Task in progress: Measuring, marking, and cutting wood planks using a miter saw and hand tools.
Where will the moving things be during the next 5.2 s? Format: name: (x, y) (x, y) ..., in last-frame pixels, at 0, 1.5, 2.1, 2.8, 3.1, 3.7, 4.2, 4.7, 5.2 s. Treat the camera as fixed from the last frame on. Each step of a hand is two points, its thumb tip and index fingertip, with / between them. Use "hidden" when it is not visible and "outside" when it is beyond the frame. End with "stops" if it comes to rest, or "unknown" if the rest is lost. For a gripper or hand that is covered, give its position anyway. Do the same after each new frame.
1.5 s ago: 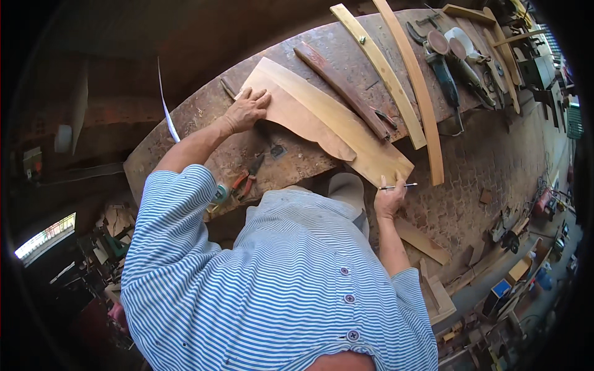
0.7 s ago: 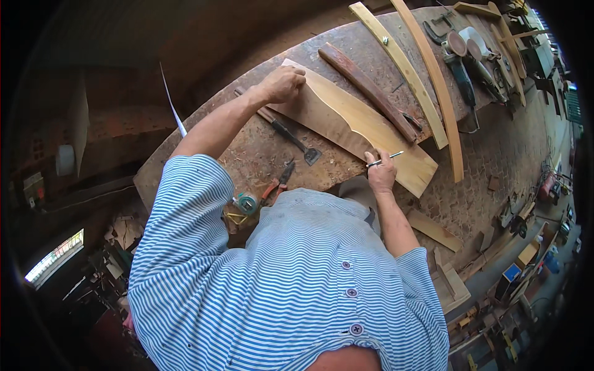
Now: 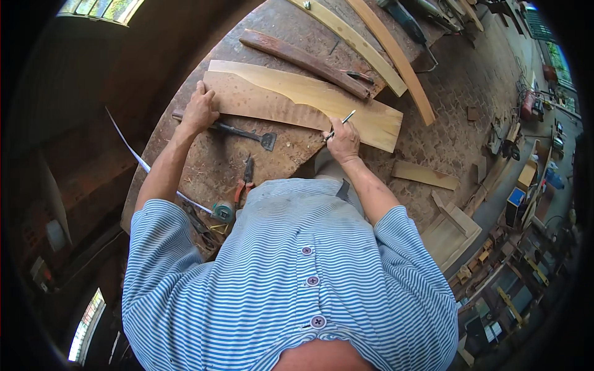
curved wooden template: (260, 100) (263, 99) (260, 96) (264, 91) (258, 93) (262, 86) stops
wide pale wooden plank: (314, 99) (314, 99) (312, 101) (288, 85) stops
marking pen: (341, 124) (344, 125) (391, 153) (344, 125) (343, 119) (350, 119) (339, 115) stops
left hand: (213, 112)/(212, 94) (206, 106)/(208, 102) (198, 115)/(196, 114) (217, 144)/(214, 143) (205, 96)/(202, 95) (211, 85)/(215, 80) (208, 83)/(211, 81) (210, 86)/(208, 88) (206, 80)/(206, 78)
right hand: (327, 133)/(332, 119) (330, 135)/(335, 119) (385, 148)/(387, 144) (324, 137)/(333, 113) (326, 133)/(331, 112) (331, 133)/(341, 116) (324, 131)/(326, 105) stops

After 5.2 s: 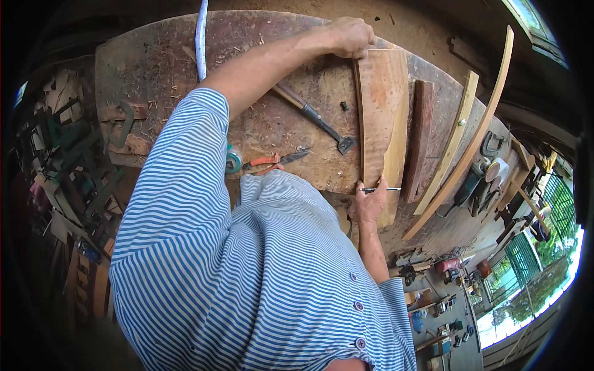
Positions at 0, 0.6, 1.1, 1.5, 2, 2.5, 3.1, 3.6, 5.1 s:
wide pale wooden plank: (396, 144) (396, 144) (396, 144) (396, 144) (387, 145) (379, 144) stops
marking pen: (381, 189) (381, 189) (381, 187) (379, 188) (377, 213) (417, 168) (421, 164) (420, 209) (386, 195)
dark reddish curved wood piece: (420, 141) (420, 141) (420, 141) (420, 141) (420, 141) (419, 130) (419, 128) (429, 152) (432, 134)
left hand: (363, 50)/(363, 47) (360, 52)/(360, 47) (361, 51)/(358, 44) (358, 53)/(355, 47) (350, 46)/(342, 37) (310, 132)/(309, 119) (305, 130)/(296, 125) (311, 148)/(309, 137) (365, 72)/(359, 65)
right hand: (361, 182)/(383, 174) (360, 183)/(381, 174) (361, 182)/(382, 174) (359, 180)/(380, 174) (364, 204)/(380, 201) (404, 164)/(423, 155) (408, 160)/(427, 151) (415, 197)/(425, 193) (367, 187)/(385, 179)

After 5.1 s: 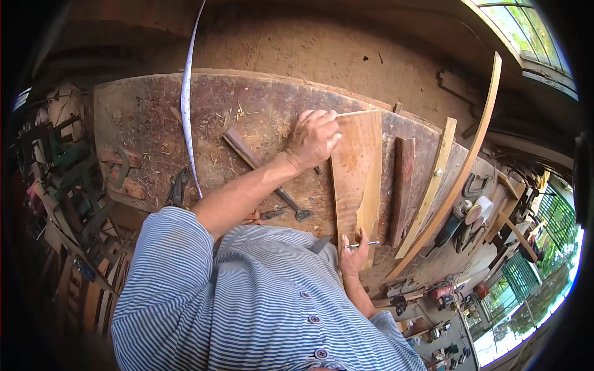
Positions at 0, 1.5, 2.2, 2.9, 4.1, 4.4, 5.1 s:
curved wooden template: (352, 172) (342, 175) (341, 175) (340, 174) stops
marking pen: (362, 245) (393, 180) (384, 125) (384, 162) (383, 116) (380, 169) (368, 210)
left hand: (338, 138)/(333, 131) (340, 196)/(349, 145) (339, 197)/(350, 145) (338, 196)/(346, 145) (337, 195)/(346, 143) (336, 195)/(347, 141) (337, 192)/(348, 132)
right hand: (344, 237)/(361, 230) (390, 176)/(389, 172) (382, 120)/(382, 118) (381, 158)/(381, 157) (381, 114)/(380, 111) (377, 167)/(376, 164) (365, 211)/(362, 208)

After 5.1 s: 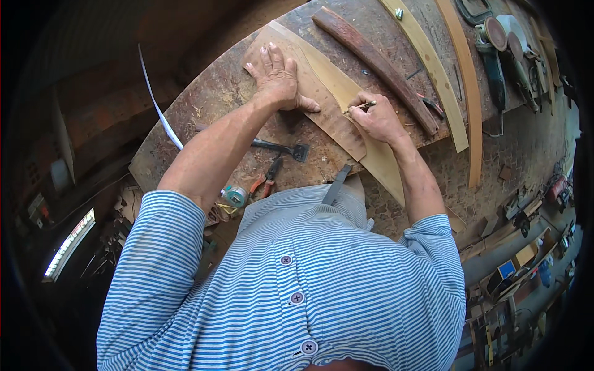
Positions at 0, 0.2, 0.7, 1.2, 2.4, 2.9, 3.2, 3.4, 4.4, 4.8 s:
curved wooden template: (311, 95) (311, 95) (312, 97) (314, 100) (308, 90) (352, 156) (379, 151) (380, 143) (380, 137) (358, 141)
marking pen: (360, 107) (357, 105) (384, 154) (373, 171) (397, 201) (397, 182) (420, 179) (436, 187) (444, 163) (403, 177)
right hand: (355, 109)/(354, 109) (353, 110)/(353, 107) (377, 151)/(378, 151) (368, 166)/(371, 164) (355, 201)/(383, 191) (375, 203)/(384, 195) (394, 194)/(403, 185) (406, 193)/(422, 182) (406, 181)/(434, 158) (392, 184)/(390, 177)

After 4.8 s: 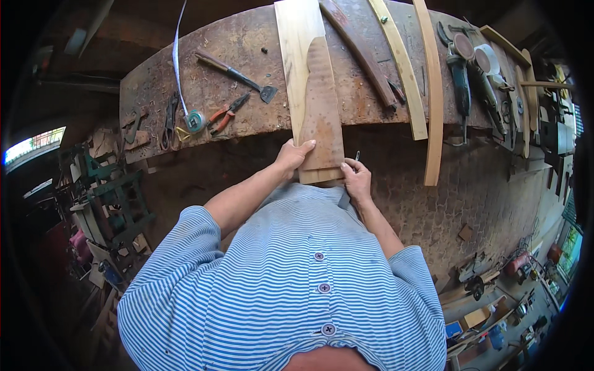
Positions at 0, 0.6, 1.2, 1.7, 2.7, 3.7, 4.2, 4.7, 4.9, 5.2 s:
curved wooden template: (321, 109) (308, 103) (308, 111) stops
marking pen: (356, 160) (348, 138) hidden hidden hidden hidden hidden hidden hidden hidden
left hand: (315, 141)/(310, 142) (321, 162)/(291, 143) (319, 165)/(297, 157) (316, 163)/(300, 160) (323, 172)/(303, 175) (313, 167)/(299, 166) (317, 169)/(301, 169) (315, 173)/(301, 173) (317, 169)/(303, 169) (319, 169)/(303, 169)
right hand: (343, 163)/(344, 159) (338, 149)/(336, 137) (337, 59)/(320, 43) (334, 48)/(325, 46) (336, 45)/(324, 43) (327, 47)/(323, 44) (333, 43)/(325, 44) stops

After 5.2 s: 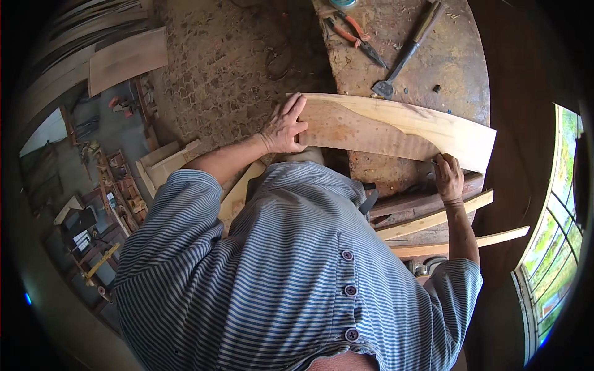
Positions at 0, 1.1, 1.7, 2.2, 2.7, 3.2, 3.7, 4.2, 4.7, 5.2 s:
marking pen: hidden (252, 168) (234, 157) (253, 139) (263, 95) (285, 48) (304, 71) (310, 78) (390, 92) (451, 154)
left hand: (302, 144)/(301, 127) (256, 173)/(252, 174) (236, 153)/(239, 158) (255, 135)/(257, 139) (270, 91)/(272, 97) (293, 43)/(291, 52) (313, 73)/(308, 75) (317, 87)/(314, 82) (395, 94)/(392, 90) (455, 158)/(450, 151)
right hand: (437, 164)/(439, 155) (250, 175)/(257, 170) (341, 171)/(355, 170) (379, 146)/(396, 154) (378, 152)/(388, 155) (382, 151)/(390, 158) (377, 138)/(390, 153) (356, 137)/(402, 144) (357, 144)/(406, 149) (362, 141)/(399, 147)

